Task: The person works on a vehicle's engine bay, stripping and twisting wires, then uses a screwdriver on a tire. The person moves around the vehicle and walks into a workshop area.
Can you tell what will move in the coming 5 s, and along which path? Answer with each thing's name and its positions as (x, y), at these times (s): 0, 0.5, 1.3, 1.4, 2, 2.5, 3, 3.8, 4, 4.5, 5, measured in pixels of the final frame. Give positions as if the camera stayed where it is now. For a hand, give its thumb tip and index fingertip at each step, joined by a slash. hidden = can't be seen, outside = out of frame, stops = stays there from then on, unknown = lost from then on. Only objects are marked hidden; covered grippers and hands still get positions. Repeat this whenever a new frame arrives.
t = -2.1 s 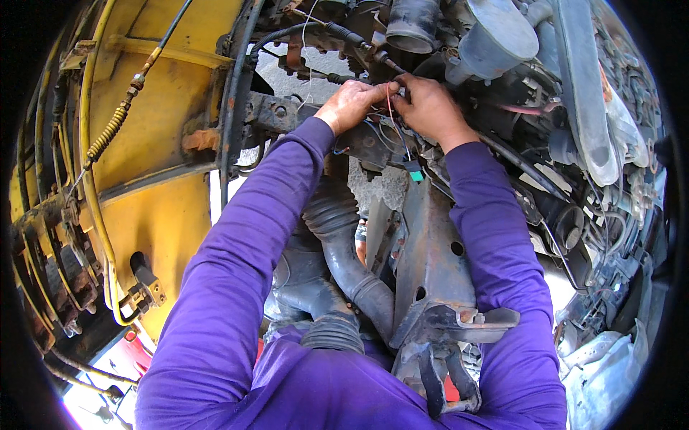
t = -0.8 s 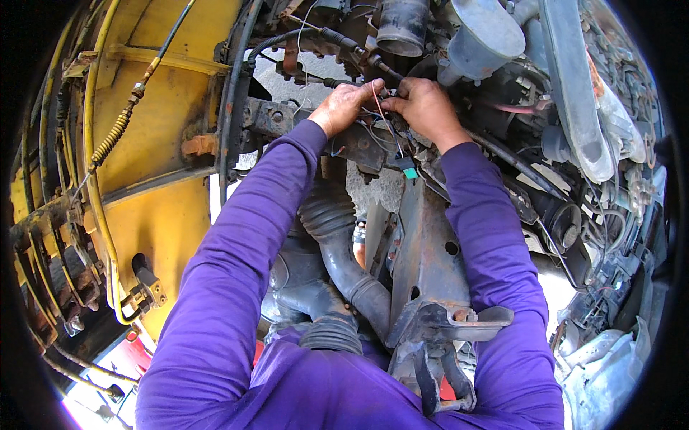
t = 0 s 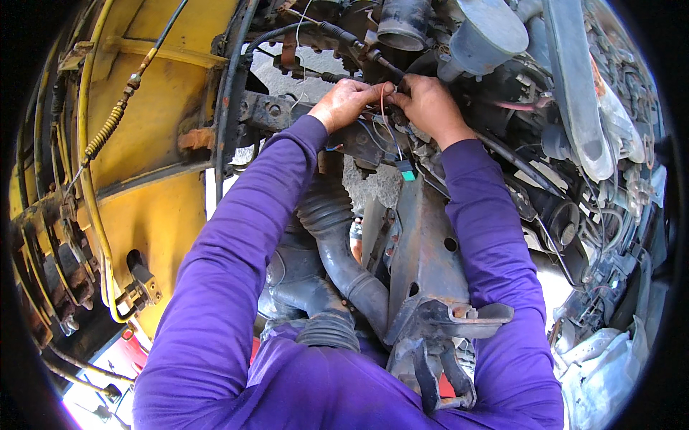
bundle of colored wires with green connector: (389, 127) (382, 135) (379, 139) (380, 138) (382, 143) (379, 125) (375, 126) (377, 134) stops
left hand: (385, 92)/(377, 102) (401, 103)/(389, 92) (385, 94)/(378, 93) (382, 92)/(373, 90) (386, 103)/(384, 100) (355, 89)/(351, 87) (372, 94)/(372, 87) (357, 93)/(359, 89) (364, 126)/(363, 115) (361, 111)/(362, 105) (365, 110)/(361, 107)
right hand: (389, 97)/(402, 90) (389, 103)/(398, 92) (393, 106)/(391, 95) (391, 111)/(385, 101) (410, 100)/(414, 93) (388, 95)/(392, 90) (374, 101)/(380, 97) (371, 94)/(373, 87) (378, 106)/(380, 97) (387, 108)/(384, 96) (379, 119)/(376, 104)

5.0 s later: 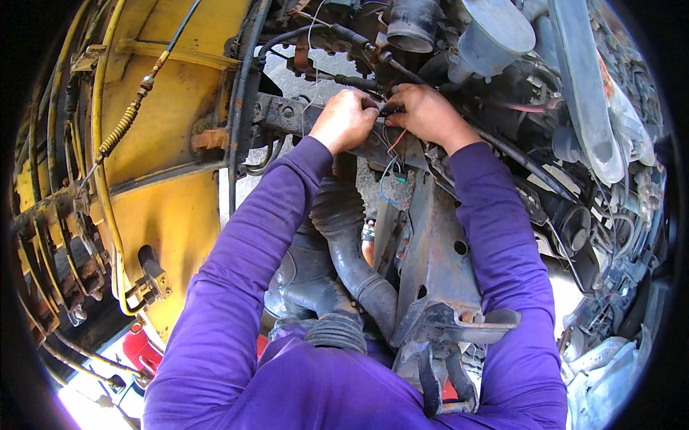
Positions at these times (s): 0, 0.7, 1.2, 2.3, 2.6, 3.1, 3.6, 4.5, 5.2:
left hand: (375, 112)/(372, 109) (379, 118)/(372, 117) (376, 113)/(372, 116) (369, 115)/(368, 116) (369, 112)/(370, 115) (371, 119)/(363, 114) (373, 112)/(370, 117) (368, 112)/(371, 121) (365, 120)/(366, 125)

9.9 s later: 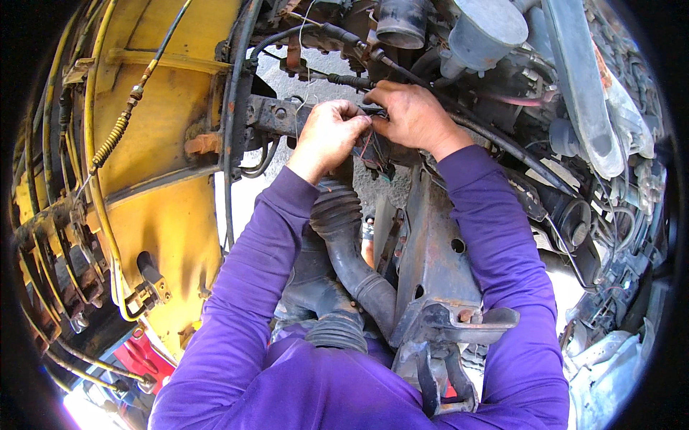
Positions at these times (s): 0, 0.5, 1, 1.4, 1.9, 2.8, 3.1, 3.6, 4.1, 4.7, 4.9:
left hand: (365, 122)/(363, 126) (358, 114)/(354, 121) (365, 117)/(359, 122) (361, 116)/(357, 119) (357, 120)/(357, 119) (366, 108)/(359, 112) (366, 110)/(361, 111) (365, 115)/(360, 121) (368, 114)/(363, 119) (358, 112)/(354, 117) (366, 115)/(361, 119)

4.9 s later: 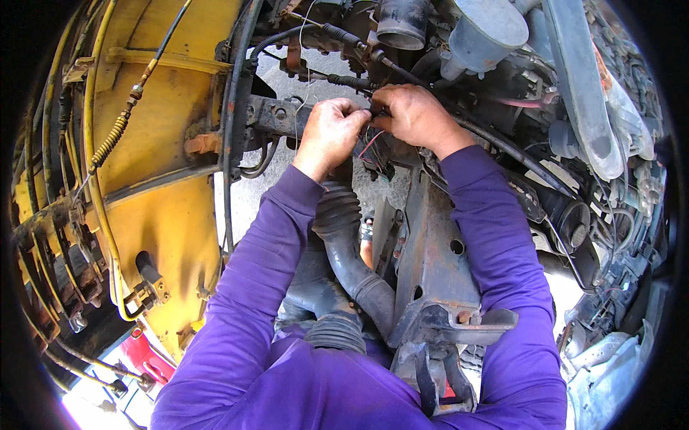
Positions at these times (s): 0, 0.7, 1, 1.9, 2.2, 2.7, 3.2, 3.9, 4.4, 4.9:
left hand: (366, 116)/(361, 120) (362, 121)/(360, 122) (360, 114)/(357, 119) (360, 121)/(361, 121) (361, 117)/(361, 120) (364, 116)/(359, 123) (359, 119)/(350, 116) (366, 109)/(361, 107) (365, 115)/(353, 109) (365, 107)/(363, 108)

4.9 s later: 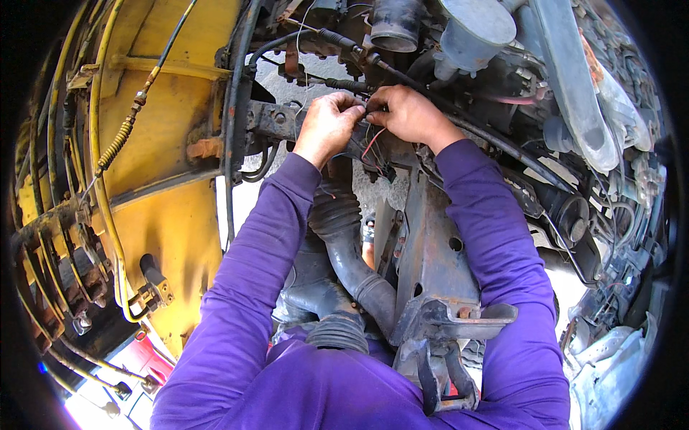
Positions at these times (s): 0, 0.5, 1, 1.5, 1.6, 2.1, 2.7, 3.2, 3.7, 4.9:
left hand: (363, 110)/(360, 111) (364, 119)/(355, 116) (360, 116)/(360, 114) (358, 117)/(356, 122) (357, 114)/(358, 120) (361, 123)/(356, 129) (355, 118)/(354, 121) stops

